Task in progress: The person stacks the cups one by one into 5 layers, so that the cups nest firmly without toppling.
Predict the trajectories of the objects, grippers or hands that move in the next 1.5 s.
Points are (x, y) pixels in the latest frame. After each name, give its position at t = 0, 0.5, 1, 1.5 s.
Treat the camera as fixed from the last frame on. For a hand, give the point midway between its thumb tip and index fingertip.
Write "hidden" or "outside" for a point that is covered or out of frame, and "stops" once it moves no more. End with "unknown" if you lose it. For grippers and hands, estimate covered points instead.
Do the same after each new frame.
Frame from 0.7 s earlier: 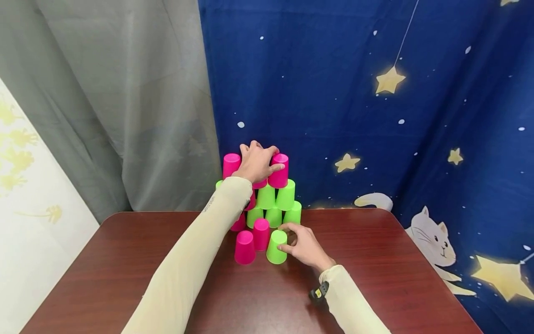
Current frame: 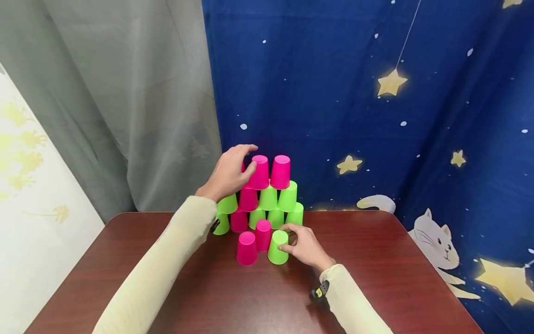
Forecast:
green plastic cup: (279, 247) (279, 235) (280, 210) (280, 187)
left hand: (252, 156) (237, 219) (245, 241) (245, 242)
right hand: (273, 240) (274, 227) (275, 201) (275, 176)

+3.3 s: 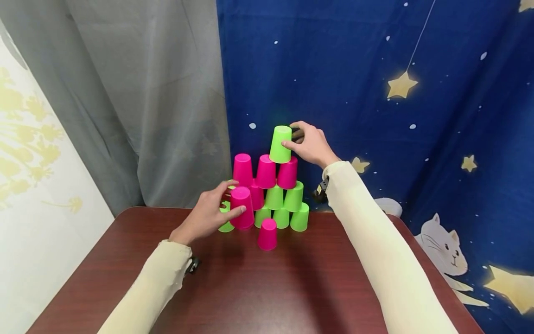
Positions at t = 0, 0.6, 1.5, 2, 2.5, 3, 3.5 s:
pink plastic cup: (242, 208) (244, 166) (256, 141) stops
pink plastic cup: (268, 234) (268, 234) (268, 234) (267, 234) (266, 234) (267, 230) (275, 209)
left hand: (237, 198) (239, 155) (249, 131) (249, 134) (237, 140) (220, 211) (218, 286)
right hand: (282, 133) (294, 149) (267, 221) (261, 227) (260, 226) (262, 222) (270, 199)

